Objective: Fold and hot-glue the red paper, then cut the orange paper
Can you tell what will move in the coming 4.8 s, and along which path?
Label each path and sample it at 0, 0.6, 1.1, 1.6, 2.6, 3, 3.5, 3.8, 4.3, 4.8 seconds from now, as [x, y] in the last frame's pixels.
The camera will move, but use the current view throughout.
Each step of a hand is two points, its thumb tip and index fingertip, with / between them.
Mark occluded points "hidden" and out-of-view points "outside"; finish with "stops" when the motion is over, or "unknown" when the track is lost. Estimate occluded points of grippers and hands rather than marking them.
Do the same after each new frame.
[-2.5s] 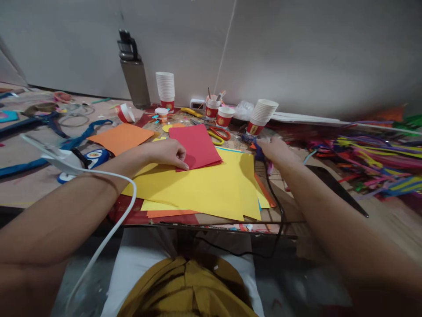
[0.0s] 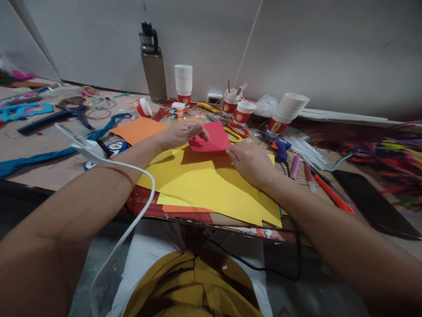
red paper: [210, 137] [216, 135] [216, 131] [226, 131] [230, 139] [235, 114] [231, 110] [231, 109] [229, 100] [228, 146]
left hand: [208, 125]/[206, 141] [211, 142]/[212, 140] [212, 143]/[212, 141] [211, 135]/[212, 134] [212, 141]/[220, 140] [196, 112]/[193, 103] [197, 111]/[192, 110] [224, 130]/[217, 130] [218, 121]/[198, 133] [211, 141]/[222, 137]
right hand: [228, 152]/[229, 157] [211, 177]/[200, 165] [225, 164]/[216, 162] [245, 136]/[237, 140] unknown

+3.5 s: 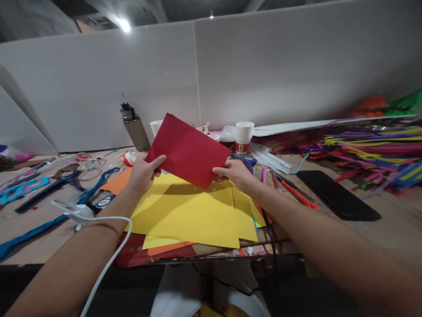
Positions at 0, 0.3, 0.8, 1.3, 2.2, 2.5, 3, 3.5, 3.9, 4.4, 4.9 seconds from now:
red paper: [189, 151] [186, 152] [183, 147] [195, 178] [195, 183] [195, 181] [195, 181] [197, 185] [200, 185] stops
left hand: [166, 157]/[164, 156] [187, 168]/[185, 167] [181, 162]/[171, 173] [183, 176]/[192, 170] [175, 186]/[190, 179] [185, 179]/[191, 179] [186, 201]/[196, 189] [186, 189]/[198, 187] [191, 180]/[193, 178] [195, 185]/[195, 184] [194, 182]/[195, 179]
right hand: [211, 170]/[212, 169] [208, 170]/[208, 168] [198, 188]/[202, 196] [229, 153]/[225, 151] [202, 207]/[197, 198] [206, 195]/[202, 200] [209, 195]/[212, 196] [207, 201]/[201, 190] [215, 175]/[213, 169] [215, 176]/[214, 164] [237, 167]/[251, 161]

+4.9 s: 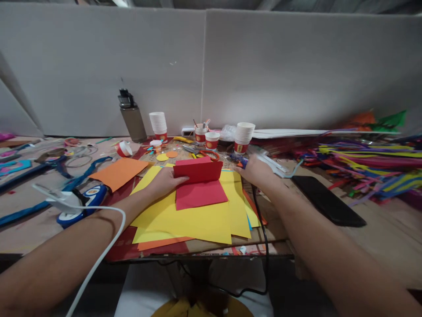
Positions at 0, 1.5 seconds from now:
blue hot glue gun: [243, 162] [216, 169]
left hand: [191, 178]/[192, 175] [186, 167]/[186, 175]
right hand: [235, 167]/[249, 162] [216, 181]/[213, 171]

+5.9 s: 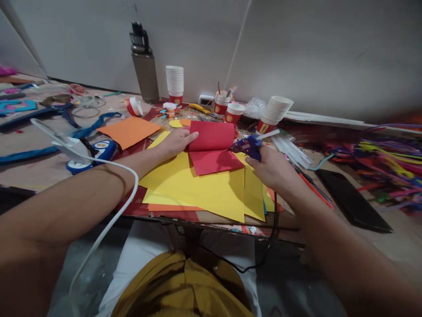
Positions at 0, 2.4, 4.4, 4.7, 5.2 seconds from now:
blue hot glue gun: [249, 145] [214, 148] [242, 146] [234, 148] [216, 151]
right hand: [246, 157]/[249, 156] [214, 159]/[215, 154] [239, 158]/[243, 158] [234, 160]/[236, 158] [217, 163]/[216, 159]

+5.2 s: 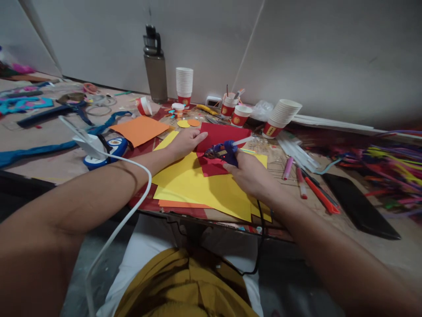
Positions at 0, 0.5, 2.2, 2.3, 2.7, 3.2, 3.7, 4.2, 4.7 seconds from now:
red paper: [219, 144] [218, 142] hidden [222, 152] stops
blue hot glue gun: [224, 152] [219, 151] [258, 150] [258, 150] [252, 151] [259, 153] [258, 149] [260, 153] [258, 152]
right hand: [225, 163]/[224, 160] [220, 162]/[219, 157] [257, 162]/[258, 153] [256, 162]/[256, 155] [252, 162]/[252, 157] [257, 163]/[260, 158] [256, 163]/[258, 158] [258, 163]/[260, 157] [253, 163]/[254, 160]

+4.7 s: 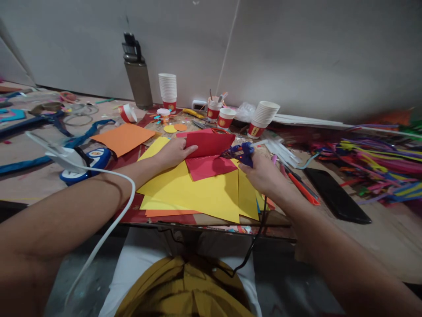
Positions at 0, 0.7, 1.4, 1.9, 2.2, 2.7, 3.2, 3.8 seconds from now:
blue hot glue gun: [243, 152] [229, 154] [243, 150] [222, 155] [236, 153] [235, 154] [223, 154] [234, 154]
right hand: [239, 163]/[240, 160] [229, 166]/[228, 160] [241, 162]/[244, 157] [221, 167]/[221, 162] [234, 165]/[235, 162] [233, 166]/[234, 164] [222, 166]/[222, 162] [231, 166]/[234, 165]

